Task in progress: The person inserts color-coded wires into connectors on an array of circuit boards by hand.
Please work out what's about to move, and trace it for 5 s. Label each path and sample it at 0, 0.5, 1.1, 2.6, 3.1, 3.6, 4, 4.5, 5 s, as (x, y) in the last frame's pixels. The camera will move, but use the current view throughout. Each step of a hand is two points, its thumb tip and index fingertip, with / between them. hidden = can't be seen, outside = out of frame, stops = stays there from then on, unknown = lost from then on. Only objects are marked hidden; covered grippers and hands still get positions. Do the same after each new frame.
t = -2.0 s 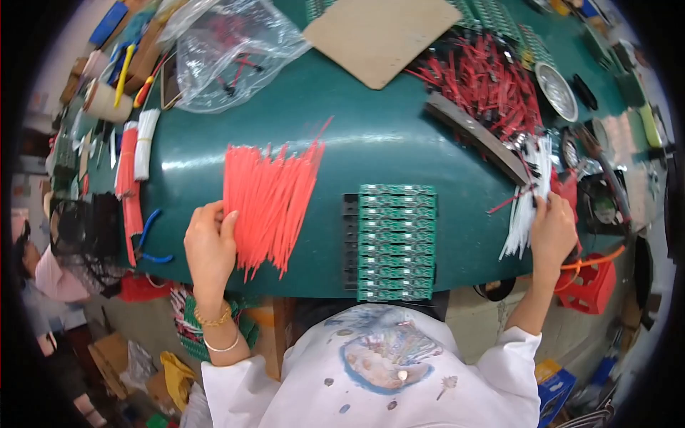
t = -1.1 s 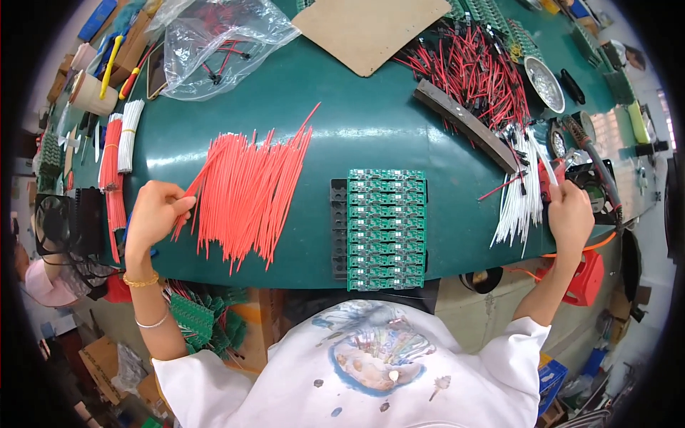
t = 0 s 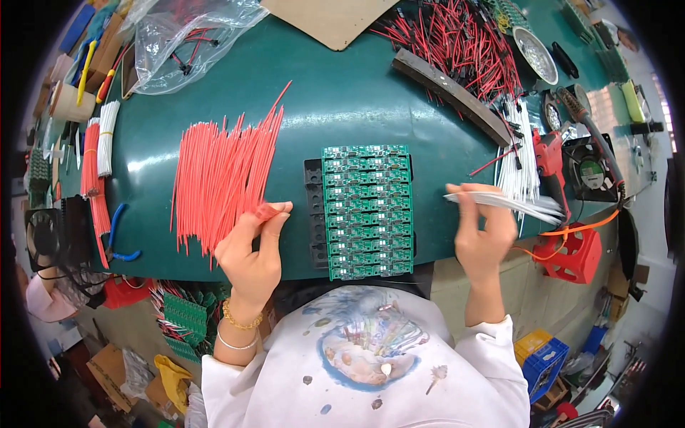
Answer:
bunch of red wires: (262, 212) (306, 90) (336, 95) (421, 89) (440, 102) (331, 92) (353, 96) (387, 107) (364, 96)
bunch of white wires: (503, 202) (482, 164) (442, 165) (482, 137) (470, 123) (479, 154) (448, 154) (428, 155) (484, 138)
left hand: (269, 216)/(272, 204) (319, 140)/(318, 137) (345, 139)/(336, 133) (393, 132)/(386, 127) (393, 134)/(388, 128) (340, 140)/(333, 134) (348, 150)/(343, 141) (352, 151)/(347, 141) (362, 152)/(357, 142)
right hand: (462, 191)/(461, 192) (409, 159)/(408, 151) (382, 157)/(386, 138) (414, 144)/(424, 136) (412, 141)/(421, 130) (418, 156)/(419, 147) (380, 158)/(387, 150) (378, 161)/(383, 145) (427, 157)/(435, 150)

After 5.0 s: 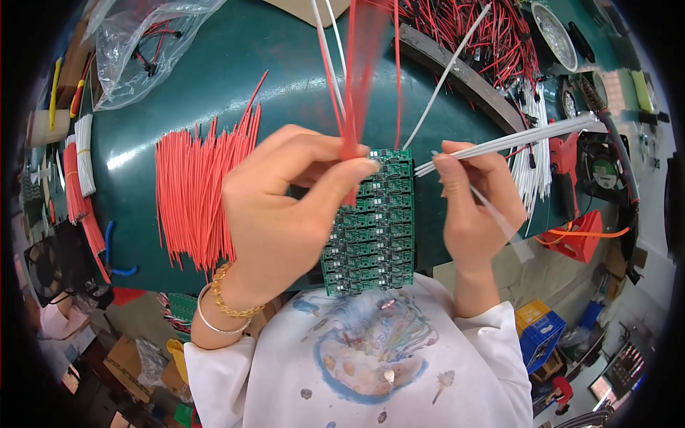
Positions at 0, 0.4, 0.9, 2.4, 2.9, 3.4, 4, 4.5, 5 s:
bunch of red wires: (359, 91) (418, 107) (455, 128) (335, 129) (416, 137) (412, 131) (457, 123) hidden hidden
bunch of white wires: (503, 143) (494, 166) (492, 170) (451, 181) (490, 172) (474, 200) hidden hidden hidden
left hand: (359, 163)/(352, 150) (387, 152)/(379, 142) (394, 155)/(390, 149) (339, 187)/(332, 177) (376, 185)/(365, 179) (389, 173)/(382, 168) (398, 172)/(397, 164) (171, 228)/(171, 238) (189, 223)/(181, 224)
right hand: (435, 160)/(445, 153) (421, 158)/(438, 154) (420, 157)/(437, 152) (378, 180)/(386, 169) (421, 173)/(432, 169) (418, 173)/(431, 164) (468, 181)/(462, 156) (569, 215)/(561, 210) (540, 159)/(550, 164)

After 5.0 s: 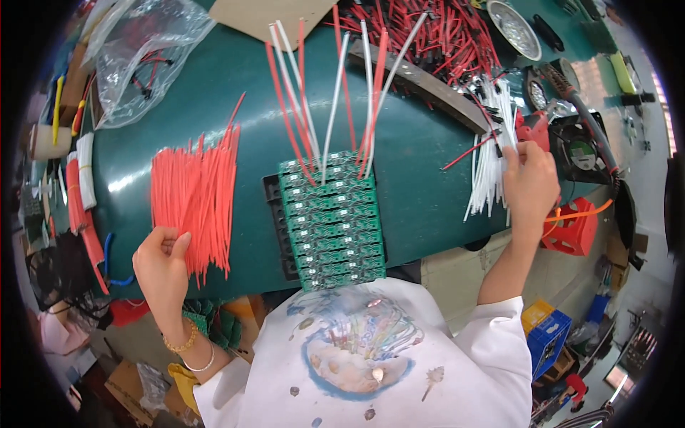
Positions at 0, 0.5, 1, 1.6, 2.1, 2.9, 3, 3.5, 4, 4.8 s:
bunch of red wires: (187, 214) (147, 198) (161, 231) (197, 199) (336, 154) (370, 163) (373, 163) (271, 161) (396, 172) (404, 171)
bunch of white wires: (508, 128) (535, 137) (572, 189) (482, 203) (411, 204) (412, 213) (408, 210) (458, 182) (460, 206) (448, 162)
left hand: (180, 235)/(173, 236) (165, 224)/(165, 222) (206, 227)/(196, 214) (251, 218)/(246, 205) (311, 197)/(301, 190) (311, 198)/(306, 194) (310, 197)/(307, 192) (314, 208)/(306, 198) (343, 191)/(339, 181) (345, 192)/(344, 180)
right hand: (510, 150)/(520, 153) (539, 151)/(539, 153) (546, 181)/(546, 171) (424, 198)/(428, 191) (346, 195)/(347, 184) (344, 202)/(344, 183) (342, 199)/(343, 179) (381, 184)/(387, 178) (382, 188)/(393, 176) (376, 184)/(389, 170)

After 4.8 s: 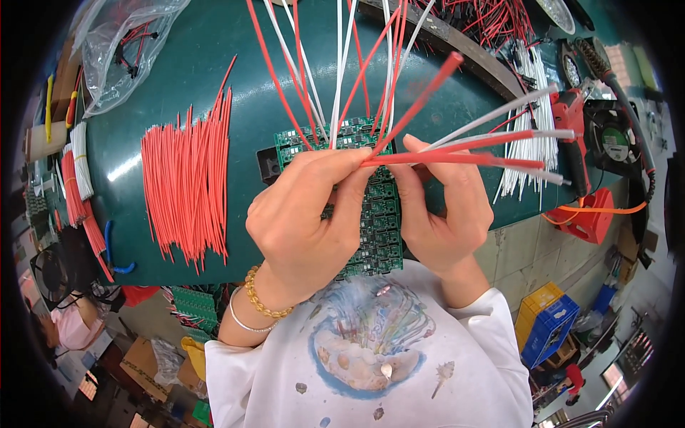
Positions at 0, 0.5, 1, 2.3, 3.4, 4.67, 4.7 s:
bunch of red wires: (433, 144) (438, 129) (332, 138) (302, 175) (395, 120) hidden hidden
bunch of white wires: (487, 137) (477, 118) (499, 193) (506, 190) (411, 97) hidden hidden
red-black lead with black plug: (507, 122) (507, 122) (507, 122) (507, 122) (507, 122) (467, 253) (461, 236)
left hand: (360, 166)/(359, 153) (366, 164)/(363, 153) (309, 186)/(295, 180) (314, 210)/(297, 196) (359, 196)/(357, 179) (411, 250)/(424, 226) (414, 254)/(424, 230)
right hand: (398, 157)/(415, 142) (399, 156)/(413, 141) (400, 178)/(412, 169) (411, 174)/(426, 166) (408, 168)/(418, 143) (451, 272)/(468, 244) (449, 265)/(465, 231)

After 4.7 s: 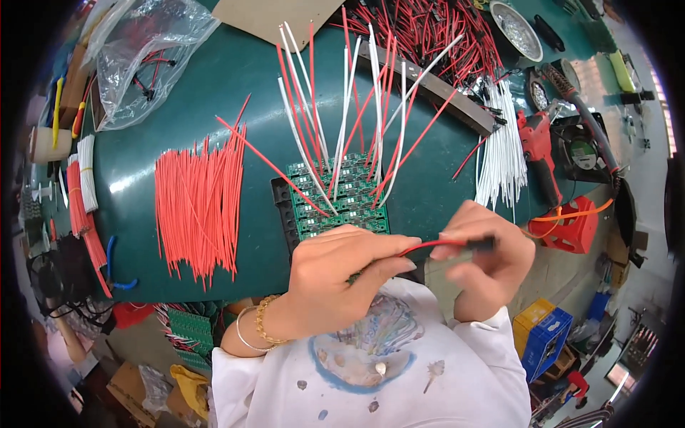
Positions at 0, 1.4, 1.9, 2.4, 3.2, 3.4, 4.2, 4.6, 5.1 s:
red-black lead with black plug: (439, 245) (361, 131) (355, 128) (353, 126) (333, 106) stops
bunch of red-black plug leads: hidden hidden hidden hidden (469, 24) (470, 35) (501, 71) (459, 139) (459, 139)
red-black lead with black plug: hidden hidden hidden hidden hidden hidden hidden (485, 139) (472, 240)
left hand: (402, 264)/(409, 242) (323, 160)/(325, 155) (325, 162)/(324, 158) (325, 161)/(324, 157) (329, 149)/(309, 152) (337, 153)/(314, 152) (326, 195)/(313, 192) (345, 207)/(334, 202) (429, 265)/(434, 254)
right hand: (431, 269)/(441, 239) (366, 154)/(371, 149) (365, 151)/(372, 146) (367, 150)/(371, 146) (478, 13)/(489, 20) (470, 22)/(481, 21) (506, 91)/(508, 94) (493, 148)/(490, 139) (447, 258)/(448, 248)

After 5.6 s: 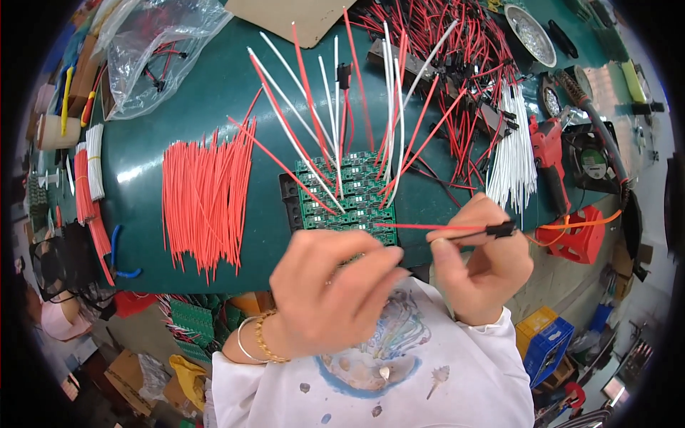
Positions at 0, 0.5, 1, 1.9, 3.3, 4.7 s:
red-black lead with black plug: (460, 231) (394, 200) (364, 151) (332, 146) (313, 116) (313, 116)
red-black lead with black plug: hidden hidden hidden hidden (431, 255) (322, 132)
left hand: (366, 253)/(378, 239) (356, 207)/(356, 199) (335, 180)/(329, 171) (335, 177)/(328, 176) (403, 256)/(412, 232) (341, 188)/(329, 194)
right hand: (430, 240)/(438, 233) (393, 200)/(399, 194) (374, 161)/(379, 159) (424, 153)/(425, 136) (436, 250)/(442, 242) (448, 193)/(449, 183)

